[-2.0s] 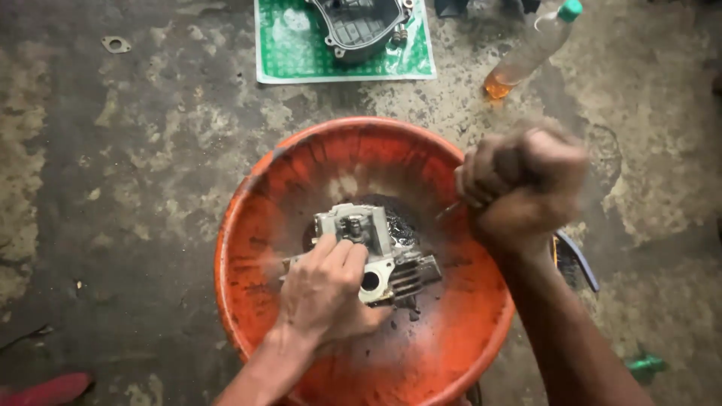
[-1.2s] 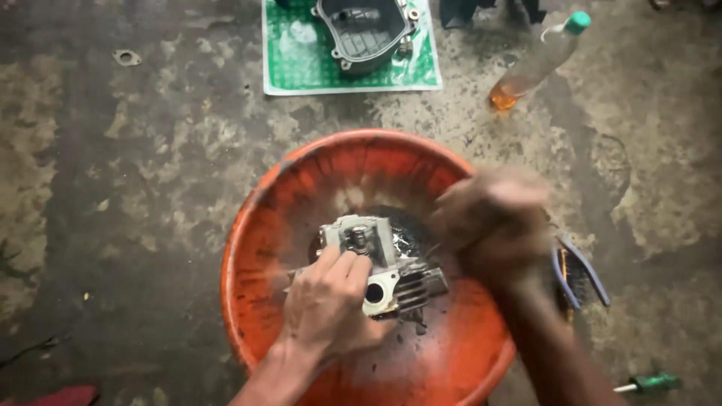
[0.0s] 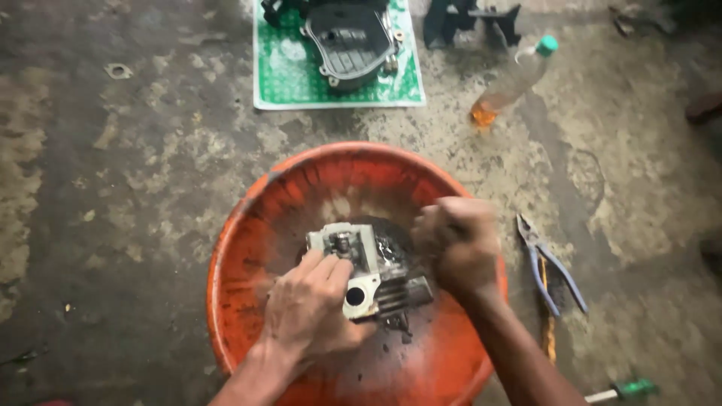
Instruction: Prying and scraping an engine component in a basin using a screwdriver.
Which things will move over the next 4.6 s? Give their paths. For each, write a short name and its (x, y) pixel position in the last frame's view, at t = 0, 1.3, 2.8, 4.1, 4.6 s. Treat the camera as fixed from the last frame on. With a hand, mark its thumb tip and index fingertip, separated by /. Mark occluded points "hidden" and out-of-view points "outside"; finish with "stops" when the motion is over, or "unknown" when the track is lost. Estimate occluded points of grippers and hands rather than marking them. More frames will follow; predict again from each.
dark green-handled screwdriver: hidden (405, 252) (421, 247) (441, 252) (409, 261)
right hand: (438, 200)/(446, 238) (488, 187)/(468, 237) (485, 183)/(476, 207) (522, 163)/(510, 214) (464, 170)/(461, 217)

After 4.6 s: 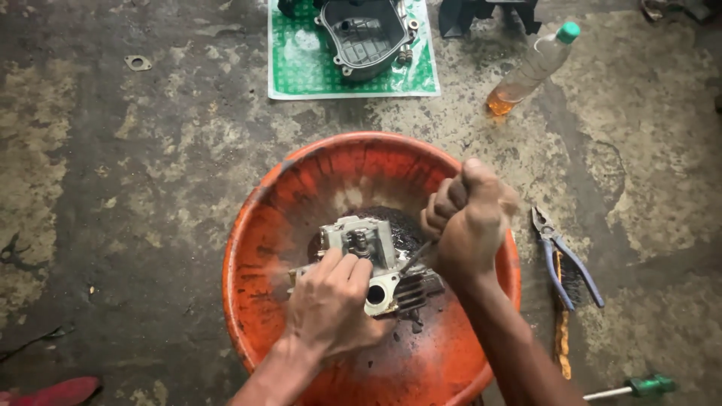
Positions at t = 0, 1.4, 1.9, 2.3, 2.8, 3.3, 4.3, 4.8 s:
finned metal engine cylinder head: (365, 267) (363, 269) (364, 270) (359, 269) (363, 267) (363, 268) (366, 261) (338, 231)
dark green-handled screwdriver: (424, 249) (413, 276) (418, 273) (428, 269) (443, 264) (418, 276) (466, 263) (485, 258)
left hand: (387, 302)/(359, 283) (381, 321)/(367, 298) (384, 315)/(363, 296) (379, 317)/(360, 294) (382, 319)/(362, 293) (386, 312)/(363, 293) (377, 307)/(365, 289) (375, 253)/(383, 231)
right hand: (482, 159)/(477, 206) (442, 196)/(453, 235) (484, 183)/(486, 225) (381, 272)/(409, 283) (527, 213)/(519, 251) (458, 220)/(469, 256) (456, 194)/(466, 227) (557, 191)/(548, 227)

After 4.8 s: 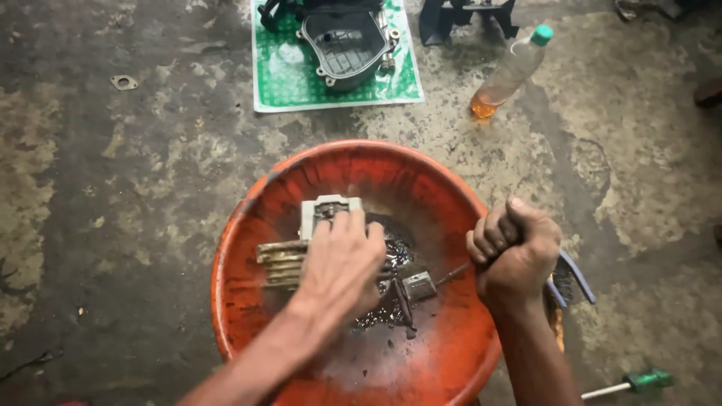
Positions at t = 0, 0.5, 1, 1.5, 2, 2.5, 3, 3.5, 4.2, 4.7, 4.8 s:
finned metal engine cylinder head: (322, 248) (361, 260) (370, 268) (370, 270) (376, 264) (370, 262) (369, 259) (358, 246) (366, 261) stops
dark green-handled screwdriver: (463, 268) (506, 278) (470, 276) (418, 288) (423, 279) (424, 272) (419, 281) (412, 291) (482, 247) (442, 248) (457, 247)
left hand: (358, 268)/(365, 246) (357, 307)/(338, 255) (375, 313)/(353, 269) (397, 313)/(354, 260) (415, 298)/(369, 263) (406, 298)/(357, 272) (363, 284)/(358, 265) (387, 266)/(374, 258) (406, 289)/(361, 266) (400, 290)/(358, 267) (399, 290)/(356, 267)
right hand: (525, 201)/(520, 236) (575, 217)/(569, 255) (565, 219)/(539, 250) (491, 240)/(482, 273) (505, 217)/(490, 248) (513, 218)/(473, 245) (331, 353)/(361, 344) (377, 288)/(383, 296) (564, 208)/(543, 245) (493, 187)/(487, 221) (519, 191)/(516, 226)

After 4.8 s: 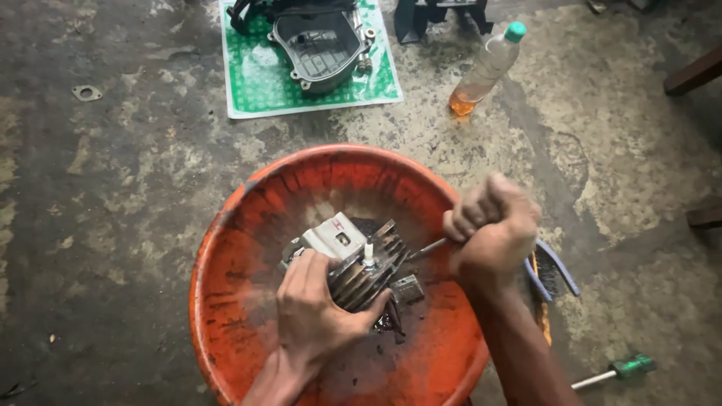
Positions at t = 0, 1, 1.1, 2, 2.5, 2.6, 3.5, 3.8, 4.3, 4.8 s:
finned metal engine cylinder head: (346, 262) (349, 264) (349, 266) (347, 263) (342, 275) (344, 276) (329, 284) (323, 285) (323, 272) (336, 270)
dark green-handled screwdriver: (441, 241) (436, 234) (436, 235) (432, 241) (431, 245) (436, 243) (426, 251) (413, 259) (407, 235) (415, 259)
left hand: (385, 290)/(338, 270) (383, 295)/(338, 271) (385, 295)/(343, 271) (385, 297)/(340, 275) (359, 317)/(314, 293) (360, 316)/(314, 292) (334, 328)/(292, 298) (326, 330)/(284, 294) (351, 304)/(306, 278) (353, 314)/(313, 287)
right hand: (501, 179)/(500, 217) (470, 188)/(451, 211) (453, 197)/(436, 218) (383, 253)/(389, 267) (463, 189)/(459, 219) (462, 189)/(466, 213) (461, 198)/(449, 228) (424, 220)/(421, 237) (431, 185)/(424, 216) (469, 200)/(462, 242)

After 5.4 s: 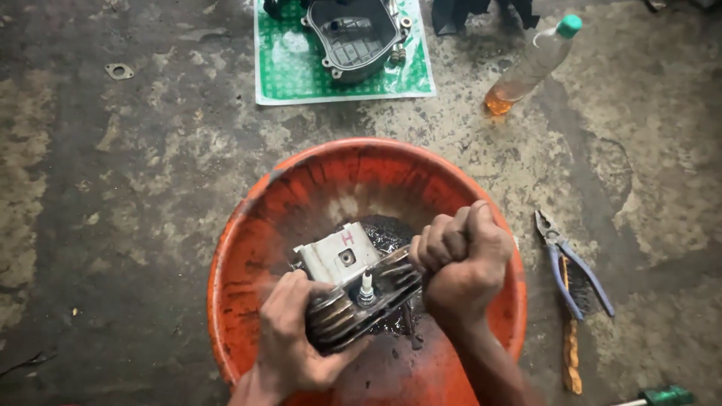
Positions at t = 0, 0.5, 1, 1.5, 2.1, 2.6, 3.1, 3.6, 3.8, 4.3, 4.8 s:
dark green-handled screwdriver: (406, 268) (394, 263) (400, 258) (405, 254) (390, 264) (392, 267) (415, 250) (438, 232) (451, 280) (439, 285) (429, 290)
left hand: (366, 333)/(331, 297) (365, 330)/(333, 292) (379, 326)/(339, 288) (373, 319)/(334, 284) (378, 317)/(335, 283) (377, 317)/(336, 282) (379, 318)/(339, 282) (376, 317)/(335, 286) (377, 316)/(337, 285) (378, 311)/(342, 286) (379, 313)/(343, 285)
right hand: (495, 213)/(474, 256) (443, 276)/(458, 313) (428, 218)/(438, 252) (412, 246)/(425, 256) (438, 235)/(436, 267) (448, 243)/(434, 277) (415, 220)/(411, 264) (435, 191)/(430, 228) (433, 282)/(445, 273) (422, 277)/(438, 272) (420, 289)/(435, 292)

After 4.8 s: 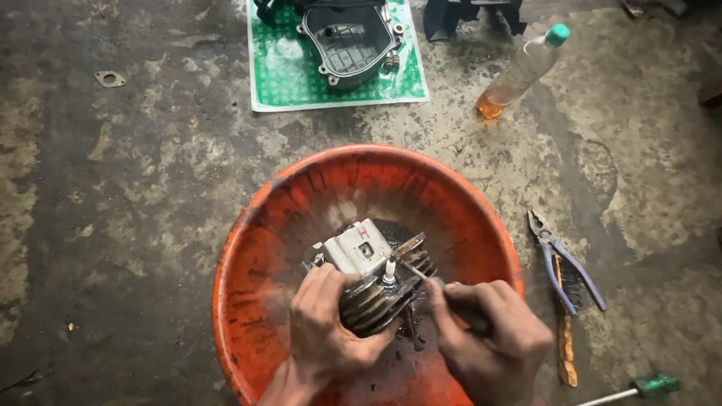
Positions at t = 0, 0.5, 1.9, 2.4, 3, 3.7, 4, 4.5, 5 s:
finned metal engine cylinder head: (369, 276) (369, 272) (345, 263) (345, 260) (365, 264) (363, 269) stops
dark green-handled screwdriver: (441, 289) (448, 285) hidden hidden (469, 212) (425, 233) (447, 220) (440, 218) (408, 234)
left hand: (391, 312)/(356, 286) (387, 311)/(356, 283) (390, 285)/(343, 267) (390, 294)/(349, 281) stops
right hand: (432, 288)/(447, 290) (450, 293)/(466, 297) (379, 269)/(372, 255) (385, 266)/(382, 255) (513, 169)/(520, 165) (499, 166)/(476, 208) (508, 158)/(474, 196) (538, 159)/(520, 212) (469, 178)/(458, 216)

